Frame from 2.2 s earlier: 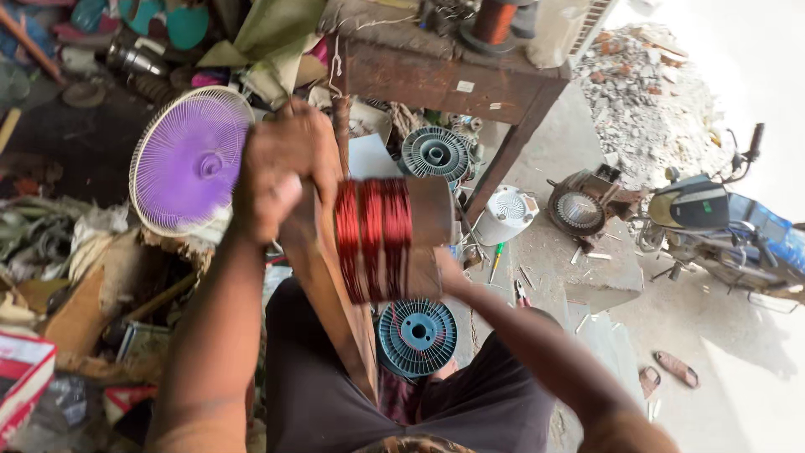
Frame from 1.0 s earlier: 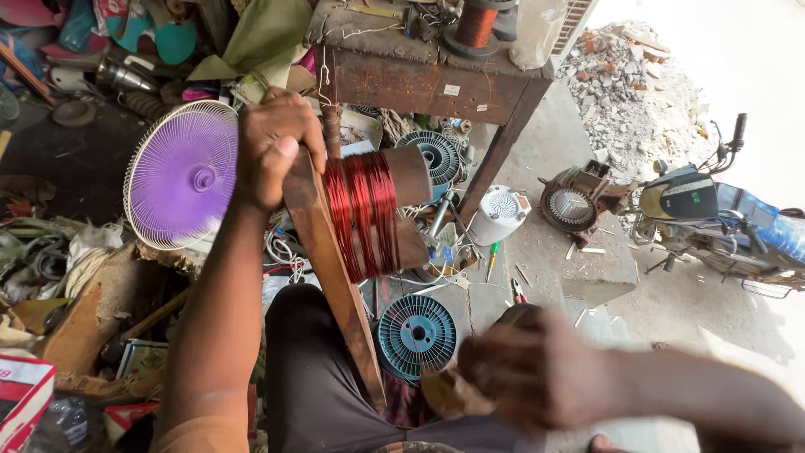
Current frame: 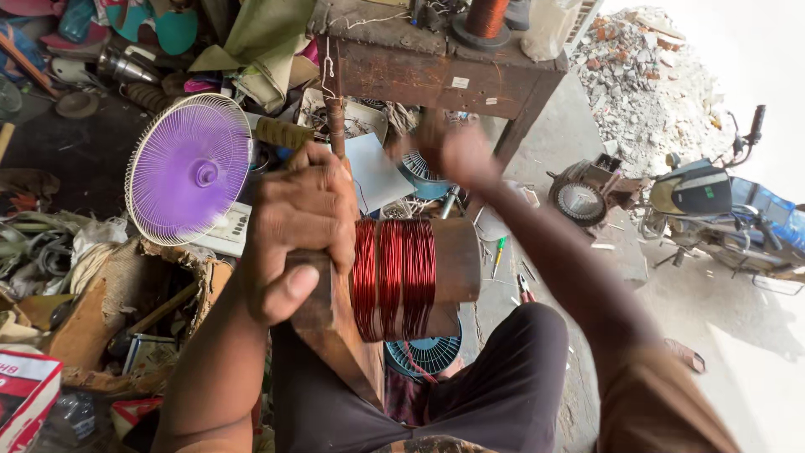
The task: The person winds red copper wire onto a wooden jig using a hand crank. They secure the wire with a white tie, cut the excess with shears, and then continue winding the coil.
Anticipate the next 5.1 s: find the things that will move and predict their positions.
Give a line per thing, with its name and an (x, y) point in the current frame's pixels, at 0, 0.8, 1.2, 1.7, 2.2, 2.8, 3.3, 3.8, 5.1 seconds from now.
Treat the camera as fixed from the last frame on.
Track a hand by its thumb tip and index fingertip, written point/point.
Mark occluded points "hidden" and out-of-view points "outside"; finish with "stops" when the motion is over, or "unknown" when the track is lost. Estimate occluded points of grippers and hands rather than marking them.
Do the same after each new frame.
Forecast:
wooden winding jig: (342, 289) (346, 311) (328, 250) (316, 265) (347, 315) (341, 311) (320, 255) (299, 268) (306, 300)
red copper wire coil: (392, 277) (393, 293) (365, 229) (363, 236) (403, 290) (395, 286) (360, 227) (345, 237) (363, 266)
small brownish cloth rag: (402, 145) (404, 192) (440, 405) (409, 351) (413, 166) (414, 81) (454, 368) (420, 363) hidden
left hand: (310, 265)/(329, 267) (312, 314)/(330, 296) (287, 172)/(308, 187) (273, 185)/(314, 179) (314, 299)/(328, 289) (310, 298)/(331, 286) (278, 169)/(300, 190) (232, 198)/(276, 202) (264, 241)/(285, 256)
right hand: (423, 144)/(403, 125) (410, 188)/(401, 172) (512, 388)/(479, 369) (423, 366)/(410, 342) (417, 157)/(413, 143) (440, 71)/(440, 54) (511, 341)/(487, 327) (437, 373)/(423, 355) (410, 248)/(405, 208)

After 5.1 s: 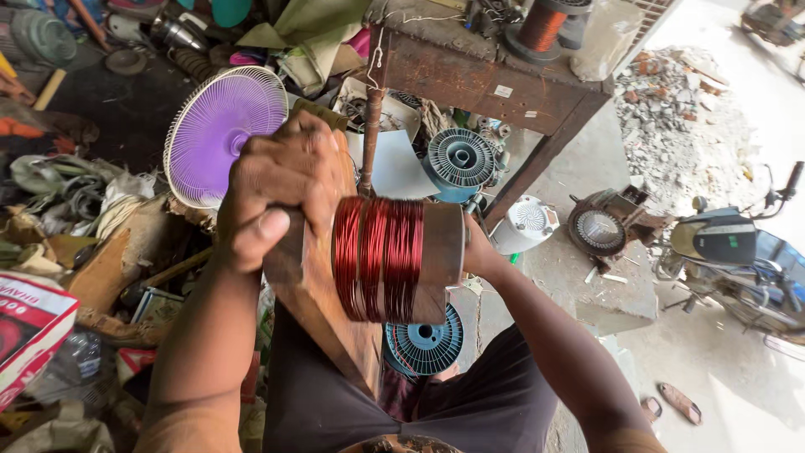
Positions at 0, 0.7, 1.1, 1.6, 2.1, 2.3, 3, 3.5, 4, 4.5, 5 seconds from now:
wooden winding jig: (327, 277) (314, 274) (274, 267) (267, 278) (278, 287) (279, 287) (291, 292) (284, 305) stops
red copper wire coil: (379, 258) (330, 252) (281, 250) (247, 262) (251, 280) (260, 276) (279, 276) (261, 296) (284, 295) (281, 287) (279, 289)
small brownish cloth rag: hidden (413, 235) (406, 212) (393, 294) (411, 250) (398, 266) (395, 244) (465, 320) (396, 277) (407, 281) (426, 285)
left hand: (299, 211)/(311, 231) (295, 234)/(275, 221) (361, 210)/(319, 200) (362, 237)/(302, 238) (373, 273)/(326, 254) (382, 275)/(333, 259) (380, 288)/(338, 262) (368, 316)/(337, 272) (369, 319)/(339, 268) (369, 314)/(332, 264) (363, 315)/(336, 262)
right hand: (424, 250)/(425, 210) (392, 237)/(383, 228) (392, 220)/(390, 213) (375, 285)/(374, 274) (405, 245)/(398, 238) (409, 224)/(413, 197) (385, 244)/(378, 224) (414, 308)/(411, 304) (372, 257)/(352, 235) (383, 255)/(367, 234) (382, 251)/(378, 239)

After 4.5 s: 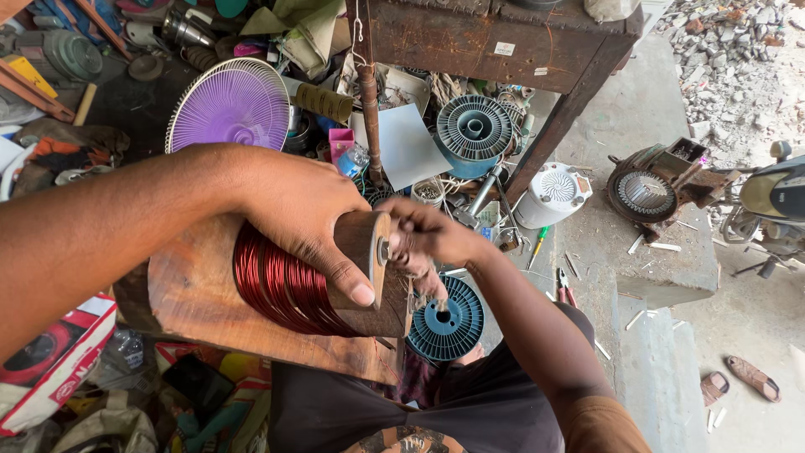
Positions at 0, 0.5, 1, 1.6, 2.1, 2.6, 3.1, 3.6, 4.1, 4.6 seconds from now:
wooden winding jig: (277, 302) (277, 300) (281, 309) (316, 250) (354, 242) (332, 261) (348, 232) (295, 250) (291, 255) (305, 244)
red copper wire coil: (283, 283) (282, 285) (289, 292) (363, 227) (402, 224) (404, 243) (402, 208) (344, 224) (352, 230) (358, 217)
small brownish cloth rag: (419, 267) (440, 270) (461, 294) (472, 418) (625, 198) (510, 214) (516, 406) (466, 388) outside (577, 428)
left hand: (358, 313)/(331, 258) (352, 314)/(336, 255) (352, 318)/(350, 253) (214, 149)/(297, 169) (295, 132)/(353, 155) (266, 205)/(332, 202) (290, 105)/(348, 139) (166, 185)/(266, 177) (160, 201)/(284, 176) (197, 154)/(300, 154)
right hand: (391, 241)/(375, 221) (393, 237)/(386, 224) (421, 302)/(418, 285) (431, 371)/(422, 361) (462, 257)/(429, 255) (455, 220)/(467, 214) (462, 369)/(452, 359) (420, 349)/(412, 339) (437, 418)/(431, 417) (473, 365)/(464, 367)

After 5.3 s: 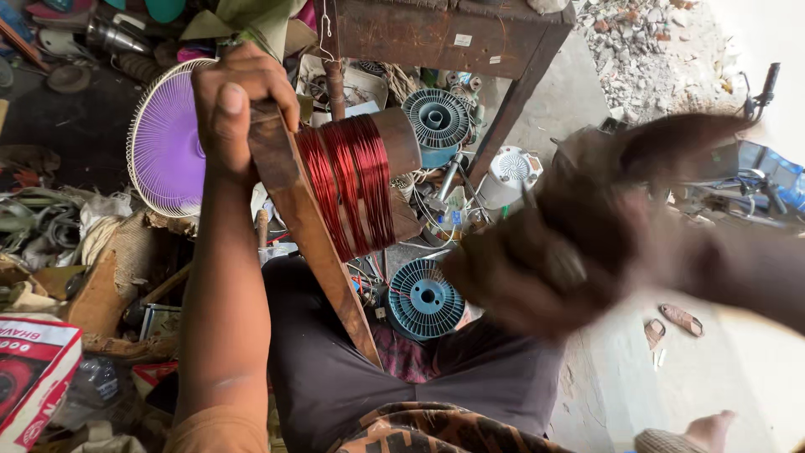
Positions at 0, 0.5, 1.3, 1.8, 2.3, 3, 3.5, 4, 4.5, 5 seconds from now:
wooden winding jig: (308, 208) (307, 239) (308, 241) (311, 228) (286, 225) (287, 233) (307, 256) (303, 241) (287, 225) (303, 263)
red copper wire coil: (348, 186) (349, 214) (348, 220) (352, 204) (325, 200) (325, 206) (350, 236) (345, 210) (327, 197) (354, 241)
small brownish cloth rag: (616, 164) (429, 227) (435, 181) (444, 151) (428, 356) (433, 332) (390, 98) (426, 193) (438, 365) (432, 326)
left hand: (236, 94)/(292, 122) (239, 173)/(281, 167) (242, 179)/(282, 177) (251, 136)/(290, 152) (200, 124)/(258, 137) (203, 136)/(256, 140) (249, 208)/(291, 198) (227, 143)/(280, 155) (203, 125)/(258, 139) (230, 215)/(279, 207)
right hand: (485, 279)/(457, 272) (404, 216)/(406, 212) (393, 182)/(397, 175) (407, 155)/(396, 137) (433, 357)/(428, 356) (400, 318)/(397, 311) (389, 96)/(392, 86) (429, 208)/(411, 203) (439, 354)/(445, 353) (393, 214)/(398, 186)

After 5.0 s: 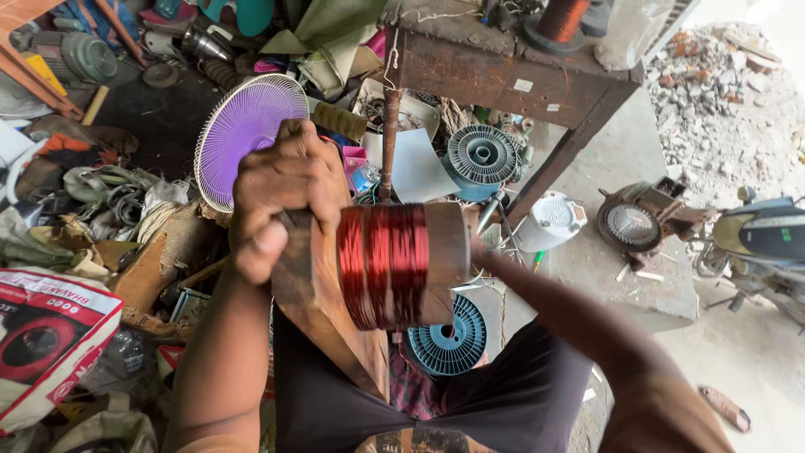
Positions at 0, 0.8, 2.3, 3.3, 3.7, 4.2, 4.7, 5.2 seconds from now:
wooden winding jig: (333, 283) (319, 269) (314, 257) (318, 239) (319, 257) (341, 243) (314, 234) (286, 248)
red copper wire coil: (384, 264) (367, 246) (345, 237) (354, 219) (349, 245) (346, 248) (316, 234) (275, 249)
small brownish cloth rag: (447, 365) (447, 316) (452, 360) (398, 380) (436, 230) (409, 311) (375, 332) (332, 397)
left hand: (276, 229)/(320, 224) (255, 194)/(303, 198) (233, 172)/(286, 182) (256, 142)/(298, 153) (266, 183)/(292, 187) (263, 148)/(293, 171) (151, 208)/(194, 175) (322, 334)/(297, 318)
right hand: (425, 242)/(435, 215) (434, 324)/(444, 315) (428, 335)/(436, 354) (435, 383)/(401, 372) (427, 196)/(405, 180) (407, 314)/(405, 316) (367, 337)/(370, 332) (321, 384)/(310, 372)

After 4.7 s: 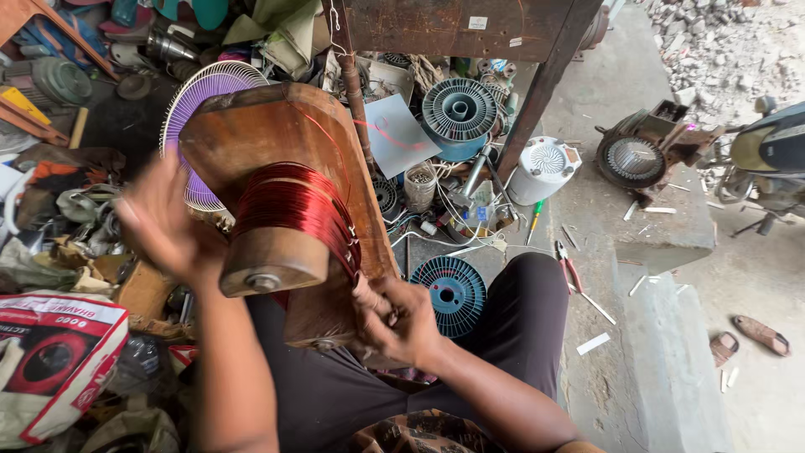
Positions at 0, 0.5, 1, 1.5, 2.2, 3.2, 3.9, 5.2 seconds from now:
wooden winding jig: (296, 214) (268, 232) (280, 218) (273, 251) (262, 222) (279, 228) (312, 224) (277, 257)
red copper wire coil: (297, 214) (258, 235) (265, 200) (257, 257) (251, 216) (270, 235) (296, 207) (250, 255)
small brownish cloth rag: (372, 302) (340, 370) (317, 322) (348, 342) (340, 335) (360, 324) (317, 249) (394, 415)
left hand: (123, 210)/(162, 172) (314, 310)/(289, 298) (273, 248)/(280, 220) (311, 313)/(302, 300) (311, 264)/(295, 272) (306, 288)/(314, 286) (356, 287)/(354, 292) (255, 282)/(246, 278)
right hand: (365, 308)/(367, 303) (327, 359)/(315, 350) (318, 317)/(301, 295) (361, 351)/(350, 325) (354, 343)/(342, 320) (369, 332)/(359, 311) (346, 264)/(280, 251) (418, 443)/(408, 418)

